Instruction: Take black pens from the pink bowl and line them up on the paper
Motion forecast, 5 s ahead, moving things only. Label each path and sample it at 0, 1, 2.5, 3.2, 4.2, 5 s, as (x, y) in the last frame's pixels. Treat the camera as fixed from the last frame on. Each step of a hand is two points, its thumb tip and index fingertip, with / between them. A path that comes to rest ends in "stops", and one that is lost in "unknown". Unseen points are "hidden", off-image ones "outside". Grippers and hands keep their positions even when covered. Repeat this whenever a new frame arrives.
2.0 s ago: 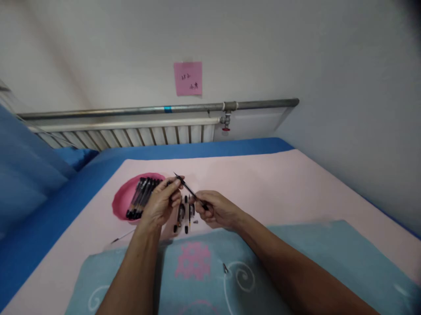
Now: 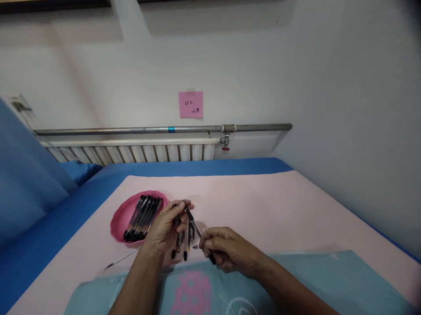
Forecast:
black pen with clear barrel: (200, 234) (210, 224) (216, 221) (197, 220) (196, 236) (196, 236)
left hand: (187, 204)/(189, 203) (193, 207)/(193, 209) (188, 218)/(186, 226) (192, 208)/(187, 216) (195, 216)/(193, 219) (193, 214)/(192, 221)
right hand: (207, 245)/(203, 248) (210, 234)/(211, 234) (214, 229)/(218, 229) (211, 241)/(209, 242) (211, 235)/(208, 230) (210, 232)/(205, 228)

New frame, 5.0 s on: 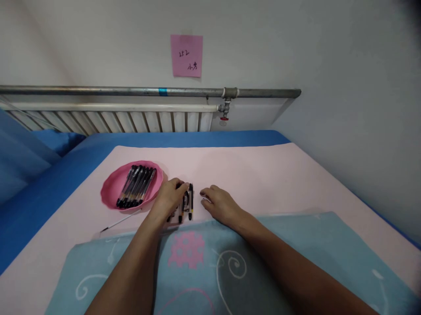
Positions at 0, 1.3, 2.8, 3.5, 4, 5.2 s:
black pen with clear barrel: hidden hidden (162, 173) (204, 202) (202, 208) (199, 195)
black and clear pen cap: hidden hidden (169, 156) (197, 177) hidden hidden
left hand: (189, 182)/(187, 189) (173, 169)/(172, 167) (165, 171)/(164, 178) (194, 175)/(198, 177) (180, 172)/(181, 171) (184, 171)/(188, 170)
right hand: (205, 199)/(201, 195) (199, 202)/(201, 199) (201, 196)/(200, 199) (199, 192)/(200, 201) (196, 198)/(194, 206) (205, 198)/(202, 206)

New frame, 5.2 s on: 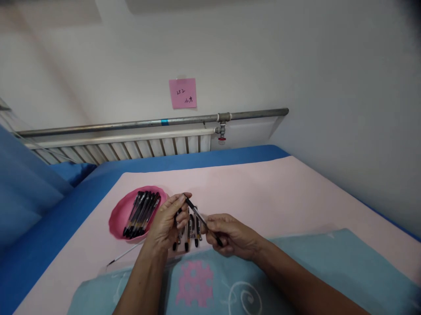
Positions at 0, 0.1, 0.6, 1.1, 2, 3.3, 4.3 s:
black pen with clear barrel: (202, 220) (202, 221) (200, 219) (199, 217) (200, 213) (213, 224) (207, 226)
thin black ink refill: hidden hidden hidden hidden hidden (165, 201) (179, 204)
left hand: (186, 196)/(190, 195) (185, 197)/(188, 196) (183, 196)/(185, 194) (182, 195)/(185, 194) (178, 199)/(176, 194) (153, 192)/(150, 194) (166, 193)/(166, 194)
right hand: (207, 223)/(205, 231) (206, 224)/(206, 232) (205, 222)/(203, 233) (203, 224)/(207, 224) (207, 217)/(210, 222) (217, 226)/(213, 224) (210, 227)/(210, 229)

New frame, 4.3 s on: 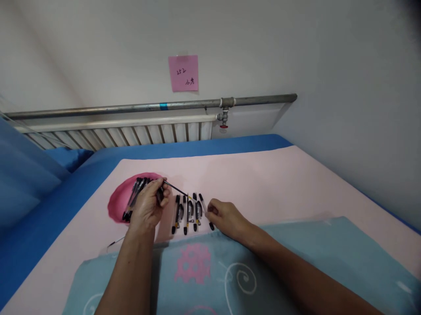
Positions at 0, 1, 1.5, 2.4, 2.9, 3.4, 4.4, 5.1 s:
thin black ink refill: (178, 190) (211, 207) (206, 209) stops
left hand: (165, 179)/(165, 179) (193, 195)/(195, 195) (192, 195)/(193, 196) (191, 194)/(192, 195) (194, 195)/(195, 196) (200, 199)/(203, 195) (185, 192)/(187, 186) (194, 195)/(195, 189)
right hand: (209, 213)/(209, 214) (216, 211)/(214, 211) (214, 224)/(209, 219) (212, 223)/(206, 221) (211, 217)/(207, 217) (212, 202)/(210, 207) (218, 207)/(214, 209) (217, 214)/(211, 215)

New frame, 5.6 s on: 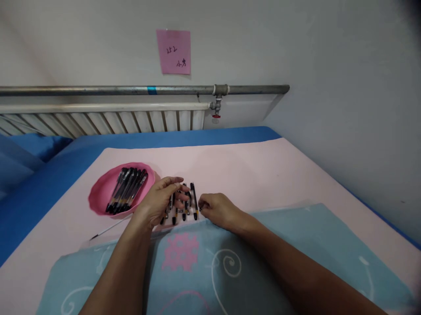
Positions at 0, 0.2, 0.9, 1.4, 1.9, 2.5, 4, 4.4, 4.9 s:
black pen with clear barrel: hidden hidden hidden hidden hidden hidden hidden (170, 180) (188, 198)
black and clear pen cap: hidden hidden hidden (201, 186) (198, 189) (197, 195) (197, 189) stops
left hand: (182, 185)/(184, 180) (182, 185)/(184, 179) (188, 182)/(190, 177) (186, 177)/(186, 173) (183, 176)/(182, 175) (179, 175)/(179, 175) (132, 186)/(130, 185) (171, 175)/(169, 175) (177, 172)/(177, 171)
right hand: (206, 209)/(199, 209) (205, 208)/(199, 207) (199, 201)/(196, 205) (203, 191)/(202, 191) (200, 189)/(199, 187) (201, 195)/(199, 196) (207, 194)/(201, 191) (198, 194)/(194, 195) (194, 205)/(191, 209)

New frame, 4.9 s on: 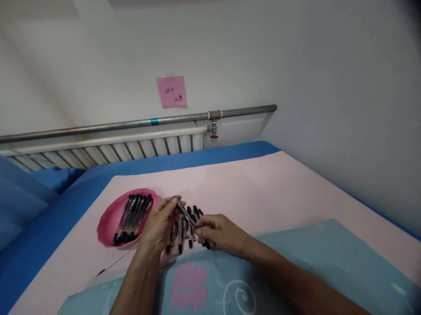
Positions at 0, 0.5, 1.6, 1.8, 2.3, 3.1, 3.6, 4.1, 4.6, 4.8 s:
black pen with clear barrel: (192, 224) (195, 227) (193, 226) (193, 226) (193, 223) (195, 221) (197, 225) (203, 225) (213, 223) (212, 225)
left hand: (179, 198)/(180, 197) (170, 198)/(172, 196) (176, 199)/(176, 199) (176, 199)/(177, 198) (176, 198)/(177, 199) (178, 198)/(174, 203) (180, 199)/(176, 203) (157, 194)/(151, 201) (163, 196)/(159, 201) (164, 196)/(161, 201)
right hand: (198, 231)/(196, 235) (198, 231)/(197, 238) (199, 229)/(197, 235) (198, 230)/(197, 238) (198, 232)/(199, 228) (198, 230)/(200, 227) (199, 228)/(198, 229) (206, 226)/(205, 228) (214, 221)/(212, 222) (213, 223)/(210, 222)

